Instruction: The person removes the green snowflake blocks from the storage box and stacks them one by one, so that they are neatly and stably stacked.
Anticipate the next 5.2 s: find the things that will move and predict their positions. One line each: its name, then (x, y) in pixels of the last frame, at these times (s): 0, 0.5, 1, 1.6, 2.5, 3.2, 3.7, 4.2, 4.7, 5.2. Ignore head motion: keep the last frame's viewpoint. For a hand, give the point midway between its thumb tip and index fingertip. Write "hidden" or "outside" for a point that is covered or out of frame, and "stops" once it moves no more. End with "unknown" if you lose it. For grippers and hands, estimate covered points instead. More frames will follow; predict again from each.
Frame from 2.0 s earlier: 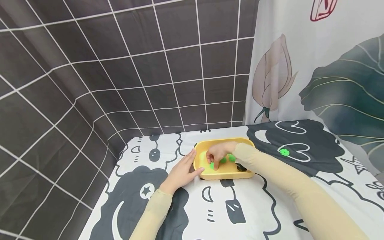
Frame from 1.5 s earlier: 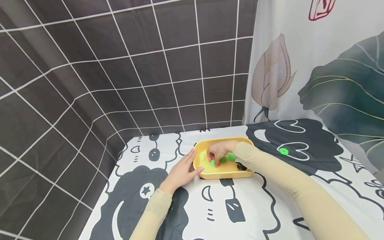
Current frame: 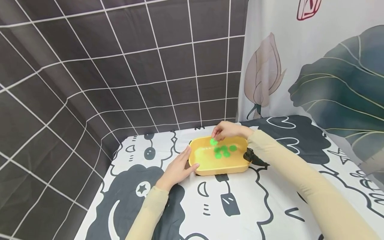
green snowflake block: (214, 142) (225, 135) (242, 129) (255, 129) (272, 136) (276, 144) stops
right hand: (217, 140) (228, 132) (245, 127) (259, 126) (278, 133) (282, 141) stops

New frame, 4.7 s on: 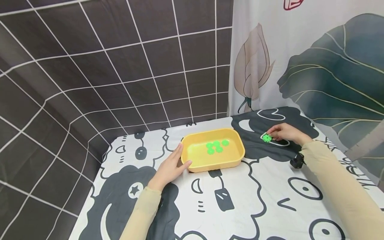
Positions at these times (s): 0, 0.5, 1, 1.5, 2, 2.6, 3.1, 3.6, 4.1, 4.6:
right hand: (272, 135) (273, 135) (271, 136) (271, 136) (271, 136) (271, 136) (268, 128) (254, 122) (240, 121) (226, 126)

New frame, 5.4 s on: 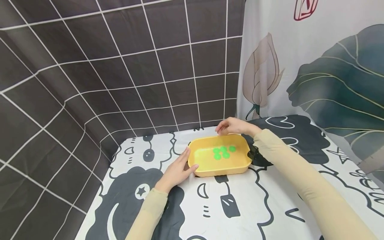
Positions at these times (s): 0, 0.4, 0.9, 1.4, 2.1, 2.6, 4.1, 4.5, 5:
right hand: (221, 134) (218, 139) (217, 144) (221, 150) (221, 154) (221, 156) (221, 158) (220, 155) (219, 151)

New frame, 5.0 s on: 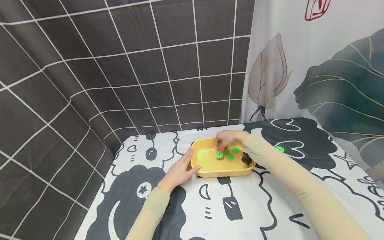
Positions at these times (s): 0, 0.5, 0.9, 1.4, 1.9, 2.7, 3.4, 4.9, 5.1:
green snowflake block: (219, 155) (217, 148) (218, 145) (226, 134) (245, 128) (272, 134) (280, 146) stops
right hand: (222, 152) (221, 146) (222, 141) (229, 132) (250, 126) (277, 131) (285, 142) (286, 145) (286, 145)

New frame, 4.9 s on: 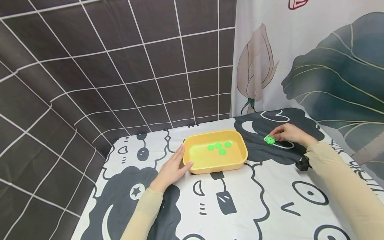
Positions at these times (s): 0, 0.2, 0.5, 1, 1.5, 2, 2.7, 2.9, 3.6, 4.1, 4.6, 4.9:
right hand: (276, 137) (275, 137) (276, 137) (276, 137) (275, 138) (274, 138) (274, 139) (274, 140) (274, 139) (279, 131) (265, 124) (251, 121)

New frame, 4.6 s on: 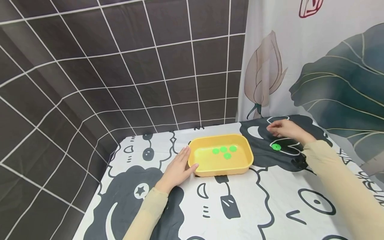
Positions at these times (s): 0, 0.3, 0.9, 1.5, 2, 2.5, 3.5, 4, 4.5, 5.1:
right hand: (271, 129) (257, 126) (236, 125) (226, 134) (217, 143) (217, 150) (216, 157) stops

